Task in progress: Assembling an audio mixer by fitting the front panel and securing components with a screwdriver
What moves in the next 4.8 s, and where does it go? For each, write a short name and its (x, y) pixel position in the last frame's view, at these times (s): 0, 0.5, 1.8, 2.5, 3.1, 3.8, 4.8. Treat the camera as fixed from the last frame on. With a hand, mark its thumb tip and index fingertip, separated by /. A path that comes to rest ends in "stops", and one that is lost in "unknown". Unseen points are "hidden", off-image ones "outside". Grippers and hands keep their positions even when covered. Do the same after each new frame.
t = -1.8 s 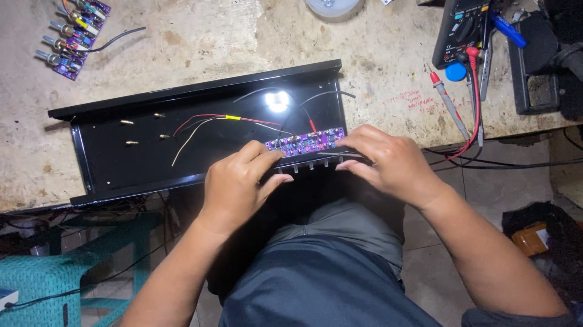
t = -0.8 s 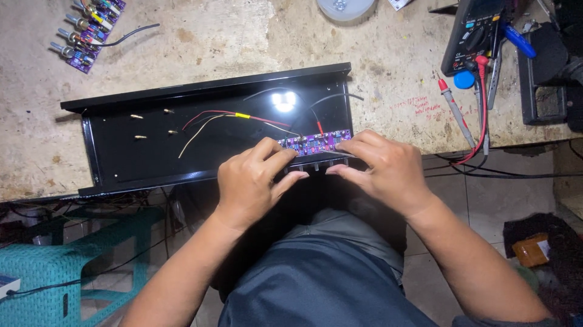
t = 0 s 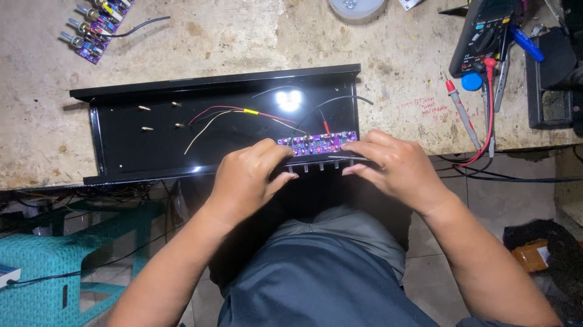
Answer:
purple circuit board with five potentiometers: (318, 144) (317, 144) (316, 142) (314, 131) (311, 127) (305, 123) outside
thin metal screwdriver: (351, 158) (349, 158) (351, 155) (369, 146) (399, 112) (337, 101) (332, 48)
left hand: (290, 175)/(291, 155) (291, 175)/(294, 154) (293, 173)/(291, 156) (297, 163)/(292, 142) (282, 144)/(272, 112) (289, 151)/(283, 114) outside
right hand: (347, 169)/(345, 147) (347, 169)/(345, 147) (347, 170)/(348, 146) (352, 170)/(346, 138) (377, 129)/(371, 112) (317, 147)/(310, 109) (329, 91)/(328, 59)

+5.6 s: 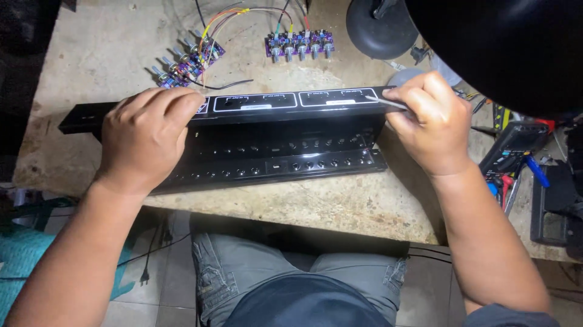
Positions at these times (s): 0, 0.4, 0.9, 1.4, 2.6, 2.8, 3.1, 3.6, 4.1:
black metal chassis with blue front panel: (239, 138) (231, 148) (231, 147) (229, 152) (253, 158) (254, 159) (252, 158) (245, 158) (245, 158)
thin metal screwdriver: (395, 104) (409, 168) (395, 163) (404, 165) (397, 190) (398, 189) (395, 187) (389, 186) (388, 185)
left hand: (177, 108)/(199, 102) (184, 105)/(198, 112) (177, 109)/(199, 110) (171, 114)/(200, 111) (368, 164)/(371, 150) (372, 171)/(373, 156) (369, 167)/(372, 152) stops
right hand: (398, 103)/(391, 92) (404, 166)/(400, 162) (379, 176)/(385, 160) (391, 178)/(392, 165) (401, 207)/(395, 190) (404, 205)/(396, 189) (402, 206)/(393, 191) (397, 203)/(386, 188) (397, 202)/(386, 187)

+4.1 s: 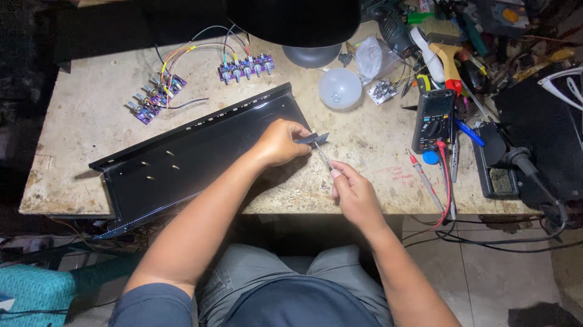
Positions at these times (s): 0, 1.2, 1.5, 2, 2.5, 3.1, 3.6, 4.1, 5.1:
right hand: (335, 174)/(327, 164) (341, 178)/(334, 169) (341, 179)/(338, 168) (333, 178)/(332, 164) (331, 178)/(328, 166) (336, 174)/(329, 167) (336, 172)/(326, 165) (330, 166)/(321, 159) (333, 165)/(335, 187)

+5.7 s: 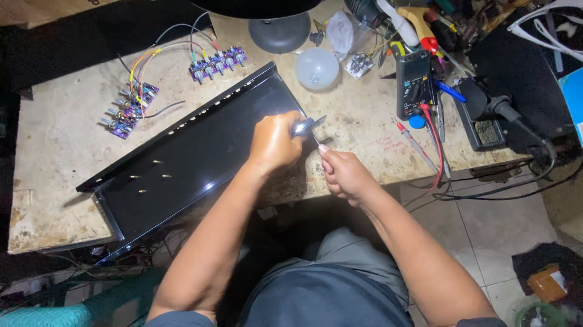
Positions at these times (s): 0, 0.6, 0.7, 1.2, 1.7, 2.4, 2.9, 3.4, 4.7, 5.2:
black metal chassis with blue front panel: (193, 159) (197, 159) (198, 158) (193, 158) (193, 159) (184, 161) (186, 161) (191, 163) (204, 164) (205, 161)
thin metal screwdriver: (318, 143) (315, 143) (314, 143) (318, 147) (314, 140) (315, 144) (309, 133) (314, 137) hidden hidden
left hand: (299, 138)/(304, 125) (300, 139)/(303, 129) (300, 138)/(303, 127) (299, 135)/(301, 121) (300, 137)/(302, 123) (295, 130)/(297, 118) (294, 126)/(297, 113) (298, 133)/(300, 122) (103, 263)/(83, 274) (100, 257)/(108, 254)
right hand: (323, 148)/(327, 171) (319, 149)/(329, 174) (318, 150)/(333, 173) (322, 151)/(316, 160) (317, 145)/(326, 169) (318, 148)/(306, 149) (313, 143)/(305, 141) (316, 145)/(313, 146) (312, 135)/(309, 123) (312, 133)/(313, 128)

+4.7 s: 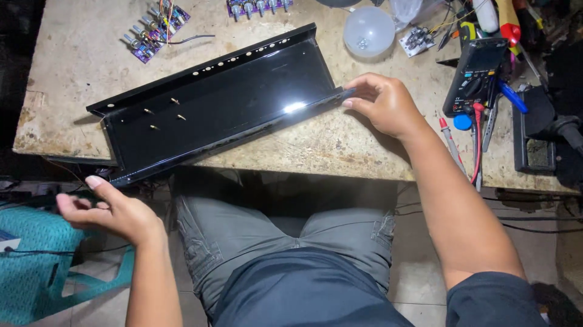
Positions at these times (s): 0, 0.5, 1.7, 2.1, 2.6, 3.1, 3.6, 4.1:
black metal chassis with blue front panel: (221, 104) (223, 104) (206, 90) (206, 84) (202, 79) (202, 75) (201, 70) (201, 76)
left hand: (99, 181)/(77, 187) (99, 176)/(108, 174) (55, 122)/(60, 122) (51, 116)/(58, 117) (43, 110)/(54, 111) (45, 109)/(56, 111) (45, 111)/(50, 111) (58, 115)/(55, 107)
right hand: (345, 103)/(346, 89) (346, 102)/(348, 97) (354, 50)/(356, 36) (353, 43)/(356, 32) (354, 43)/(359, 26) (360, 40)/(364, 24) (360, 37)/(365, 20) (356, 39)/(363, 22)

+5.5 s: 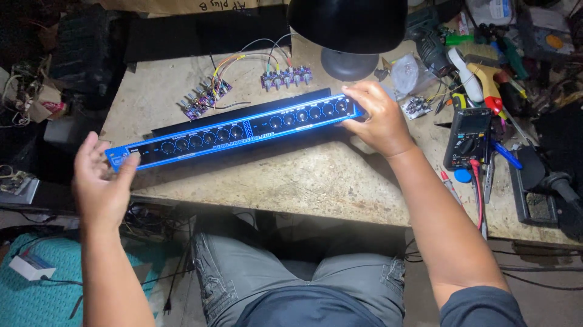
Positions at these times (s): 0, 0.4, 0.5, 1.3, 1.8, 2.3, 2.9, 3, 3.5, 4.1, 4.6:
left hand: (139, 160)/(101, 134) (167, 166)/(155, 135) (165, 163)/(154, 134) (159, 158)/(151, 131) (159, 157)/(152, 126) (160, 156)/(154, 126) (159, 156)/(152, 125) (159, 155)/(152, 126) (157, 154)/(151, 124) (162, 151)/(152, 123) (158, 155)/(151, 127)
right hand: (342, 118)/(345, 89) (341, 118)/(342, 90) (339, 119)/(341, 89) (342, 119)/(337, 87) (345, 106)/(353, 101) (353, 99)/(355, 104) (352, 99)/(355, 103) (352, 98)/(355, 102) (363, 88)/(361, 94) (372, 95)/(369, 91) (330, 124)/(353, 76)

